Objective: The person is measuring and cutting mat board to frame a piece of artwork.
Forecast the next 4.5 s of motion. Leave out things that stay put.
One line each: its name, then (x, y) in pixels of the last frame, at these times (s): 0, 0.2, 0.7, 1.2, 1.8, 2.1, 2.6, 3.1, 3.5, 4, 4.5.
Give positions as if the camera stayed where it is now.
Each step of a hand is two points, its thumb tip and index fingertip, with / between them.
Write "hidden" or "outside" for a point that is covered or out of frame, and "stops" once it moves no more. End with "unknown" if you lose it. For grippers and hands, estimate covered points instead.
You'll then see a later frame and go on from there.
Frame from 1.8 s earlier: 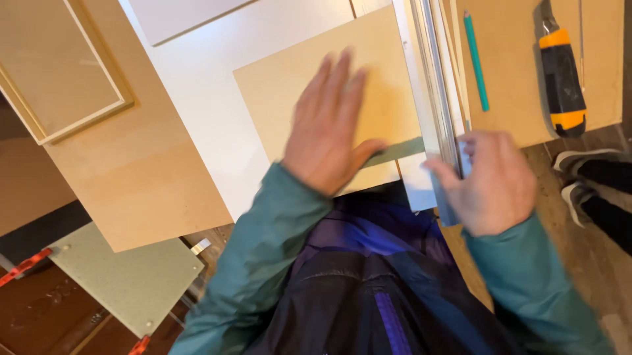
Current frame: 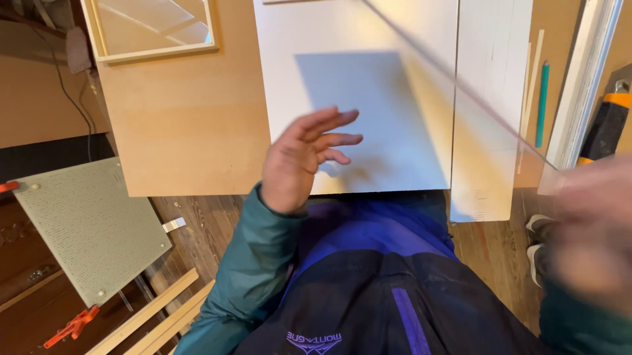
artwork of a street with a dog, beige on the back: (464, 89) (393, 102) (403, 97) (381, 89) (375, 90) (413, 149) (376, 103) (374, 97) (376, 100) (373, 96) (376, 92)
left hand: (307, 144)/(333, 108) (306, 119)/(317, 84) (324, 118)/(324, 92) (307, 115)/(307, 88) (302, 116)/(301, 89) (295, 130)/(290, 119) (283, 113)/(287, 103) (289, 116)/(295, 102) (290, 118)/(294, 102) (287, 119)/(288, 112) (291, 115)/(292, 104)
right hand: (509, 200)/(514, 173) (397, 215)/(389, 197) (483, 119)/(482, 106) (472, 97)/(465, 87) (458, 97)/(453, 85) (495, 100)/(487, 90) (475, 99)/(473, 79) (466, 103)/(465, 84) (469, 103)/(467, 83) (485, 102)/(483, 100) (475, 112)/(471, 109)

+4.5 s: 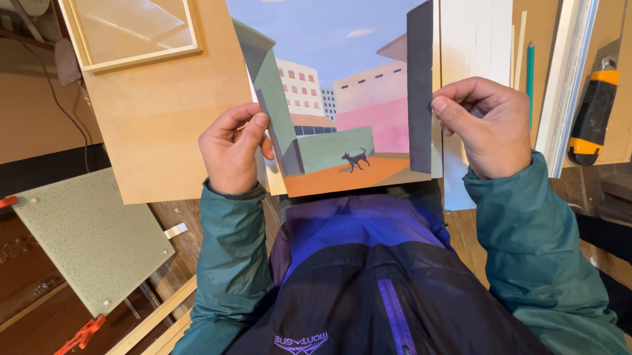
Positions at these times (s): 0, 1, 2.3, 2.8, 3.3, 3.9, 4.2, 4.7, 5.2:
artwork of a street with a dog, beige on the back: (341, 91) (355, 90) (247, 86) (361, 43) (342, 83) hidden hidden hidden hidden
white backing board: hidden hidden outside outside (490, 36) (361, 68) (357, 70) stops
left hand: (262, 119)/(263, 109) (276, 113)/(286, 105) (193, 153)/(193, 136) (222, 76)/(223, 61) (287, 115)/(293, 110) (303, 144)/(293, 100) stops
right hand: (438, 102)/(435, 100) (430, 98)/(424, 88) unknown

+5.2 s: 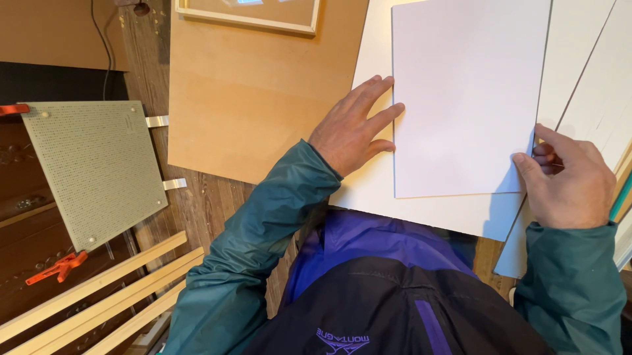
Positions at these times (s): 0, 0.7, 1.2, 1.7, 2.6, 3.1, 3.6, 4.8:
white backing board: (466, 97) (468, 131) (468, 129) (476, 132) (445, 113) (475, 111) (476, 111) (559, 91)
left hand: (393, 151)/(401, 106) (387, 117)/(389, 85) (376, 96)/(374, 76) (380, 77)/(376, 65) (381, 153)/(402, 113) (384, 157)/(403, 112) (385, 156)/(406, 111) (385, 159)/(397, 112)
right hand: (518, 159)/(545, 131) (531, 154)/(548, 132) (509, 189)/(544, 143) (501, 216)/(543, 169) (523, 193)/(542, 158) (525, 191)/(542, 154) (528, 190)/(546, 155) (574, 141)/(598, 112)

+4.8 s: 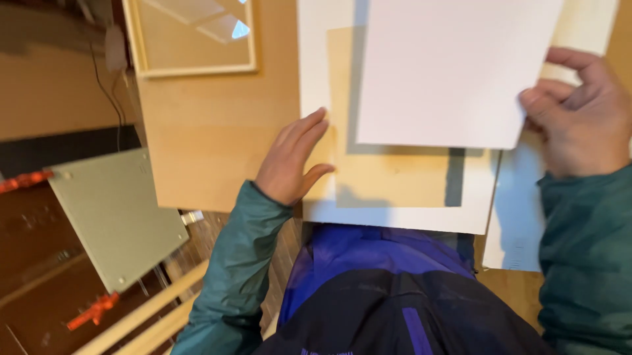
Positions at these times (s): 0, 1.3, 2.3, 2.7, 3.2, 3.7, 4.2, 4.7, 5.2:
long aluminum straightedge: outside outside outside outside outside outside (581, 137) (572, 128) (487, 98)
artwork of a street with a dog, beige on the back: (395, 163) (395, 163) (436, 107) (452, 105) (461, 96) stops
white backing board: (454, 64) outside stops
left hand: (331, 167)/(323, 121) (339, 179)/(342, 132) (368, 180)/(369, 129) (381, 181)/(385, 131) (386, 178)/(391, 128) (392, 174)/(397, 123) (392, 168)/(398, 116) (397, 164)/(400, 110) (511, 77)/outside
right hand: (518, 100)/(539, 61) (521, 41)/(533, 15) (500, 146)/(516, 125) (586, 161)/(620, 149) (615, 207)/outside (597, 213)/(631, 213) (593, 207)/(601, 212) (586, 205)/(582, 198) (506, 229)/(505, 217)

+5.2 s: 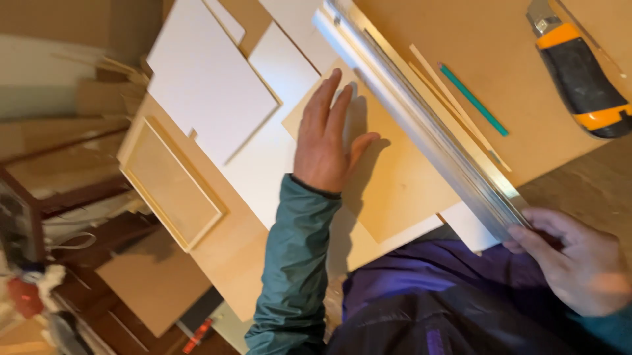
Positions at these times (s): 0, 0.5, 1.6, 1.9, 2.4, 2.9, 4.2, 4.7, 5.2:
long aluminum straightedge: (420, 123) (406, 119) (395, 117) (403, 112) (409, 112) (411, 110) (415, 110) (415, 109) (409, 104)
left hand: (374, 136)/(345, 85) (367, 109)/(335, 54) (374, 119)/(340, 52) (380, 117)/(351, 49) (380, 121)/(357, 53) (382, 119)/(362, 51) (382, 122)/(364, 51) (380, 118)/(363, 49) (379, 115)/(362, 49)
right hand: (518, 232)/(517, 216) (493, 221)/(492, 208) (492, 227)/(501, 219) (486, 226)/(498, 223) (481, 227)/(492, 217) (483, 227)/(497, 217) (481, 232)/(495, 221) (485, 225)/(500, 218) (484, 218)/(498, 211)

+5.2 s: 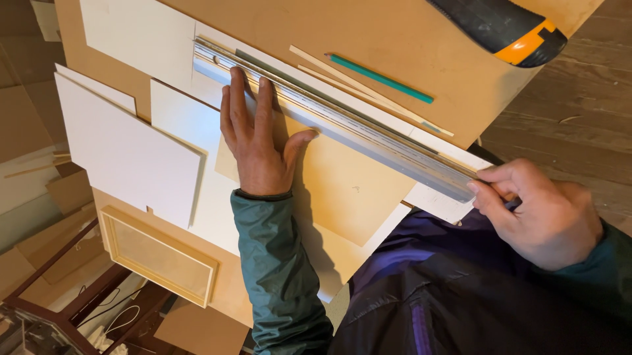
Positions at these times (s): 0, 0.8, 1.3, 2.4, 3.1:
long aluminum straightedge: (331, 118) (343, 121) (343, 119) (341, 129) (367, 94)
left hand: (320, 131)/(266, 81) (308, 132)/(246, 86) (304, 133)/(240, 87) (303, 137)/(241, 94) (325, 198)/(268, 177)
right hand: (477, 191)/(491, 178) (489, 173)/(500, 158) (491, 169)/(503, 157) (496, 180)/(510, 164) (480, 173)/(511, 148)

